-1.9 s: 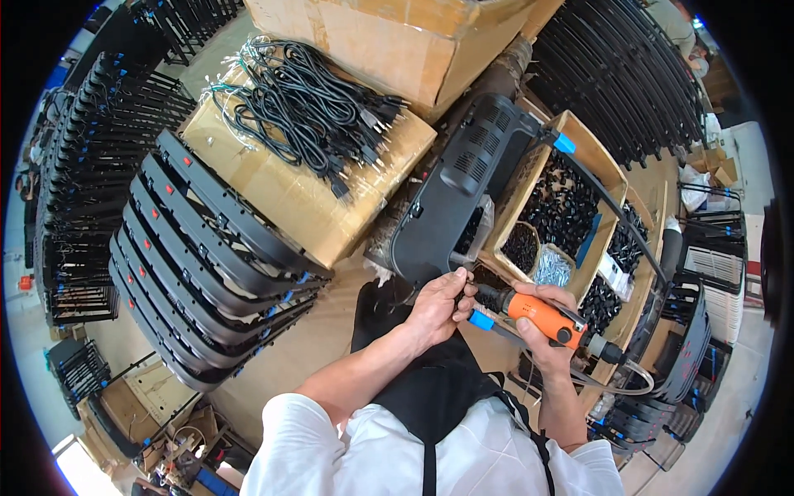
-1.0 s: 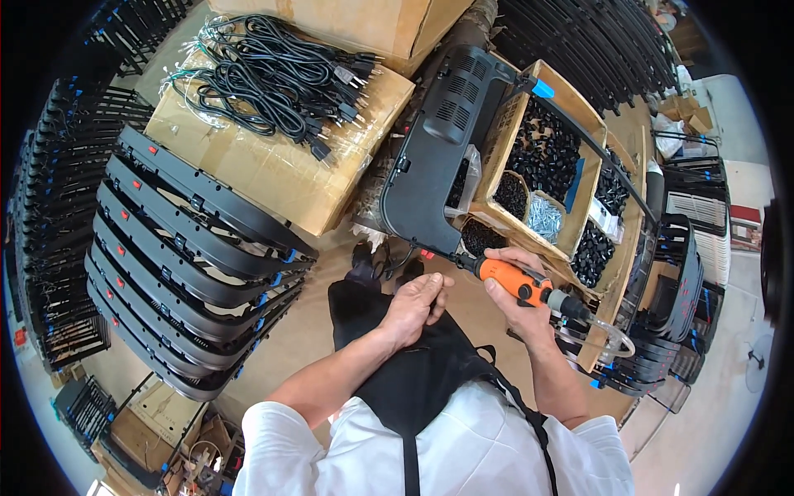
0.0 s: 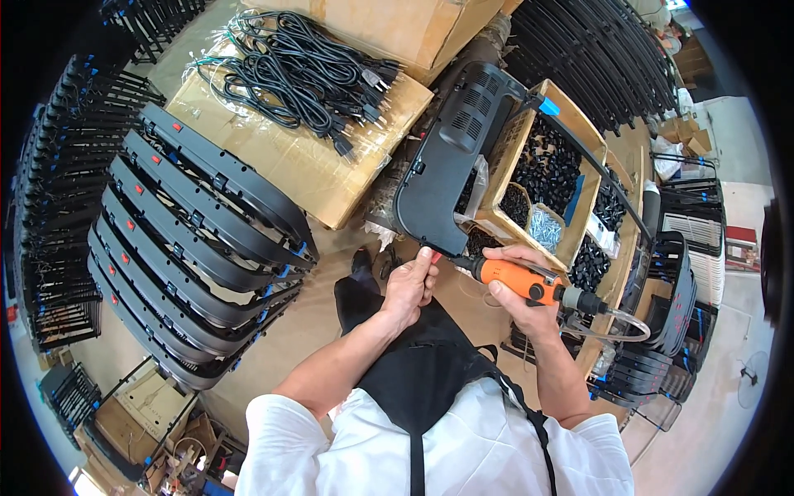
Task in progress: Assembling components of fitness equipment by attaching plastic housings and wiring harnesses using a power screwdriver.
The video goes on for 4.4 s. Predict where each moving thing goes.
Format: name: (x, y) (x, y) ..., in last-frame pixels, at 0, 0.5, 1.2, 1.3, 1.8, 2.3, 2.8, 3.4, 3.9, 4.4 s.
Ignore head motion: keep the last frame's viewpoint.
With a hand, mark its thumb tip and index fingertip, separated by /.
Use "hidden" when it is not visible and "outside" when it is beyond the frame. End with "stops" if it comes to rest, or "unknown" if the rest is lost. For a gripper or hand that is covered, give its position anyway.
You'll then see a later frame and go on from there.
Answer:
orange pneumatic screwdriver: (521, 281) (504, 276) (476, 264) (471, 264) (460, 258) (499, 234) (470, 195) (447, 188) (524, 180) (596, 150)
handful of small black screws: hidden (422, 274) hidden hidden hidden (419, 241) (424, 234) (434, 218) (441, 203) (521, 161)
left hand: (429, 256)/(436, 273) (421, 248)/(431, 252) (430, 259)/(439, 260) (429, 258)/(437, 261) (413, 247)/(424, 255) (414, 211)/(428, 214) (416, 207)/(434, 214) (417, 219)/(422, 223) (436, 173)/(449, 183) (513, 131)/(526, 140)
right hand: (492, 286)/(504, 253) (475, 282)/(486, 250) (451, 267)/(458, 237) (445, 267)/(450, 241) (442, 266)/(445, 242) (466, 242)/(475, 205) (440, 201)/(447, 168) (421, 195)/(423, 171) (497, 188)/(507, 151) (573, 148)/(579, 125)

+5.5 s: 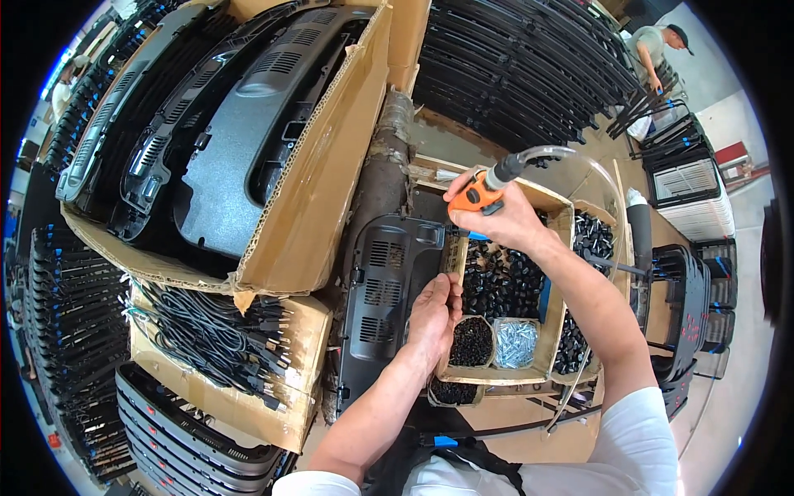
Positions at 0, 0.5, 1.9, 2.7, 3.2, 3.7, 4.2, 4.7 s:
orange pneumatic screwdriver: (478, 195) (485, 200) (437, 190) (447, 221) (428, 229) (386, 224) (396, 230) (582, 487)
left hand: (443, 276)/(457, 275) (434, 244)/(447, 246) (438, 266)/(455, 266) (379, 245)/(395, 247) (372, 247)/(384, 243) (387, 266)/(399, 260) (399, 339)/(409, 342) (470, 374)/(473, 377)
right hand: (456, 219)/(457, 199) (463, 221)/(463, 192) (415, 213)/(415, 188) (418, 246)/(414, 200) (400, 255)/(395, 210) (367, 252)/(362, 228) (373, 260)/(374, 222) (570, 487)/(590, 462)

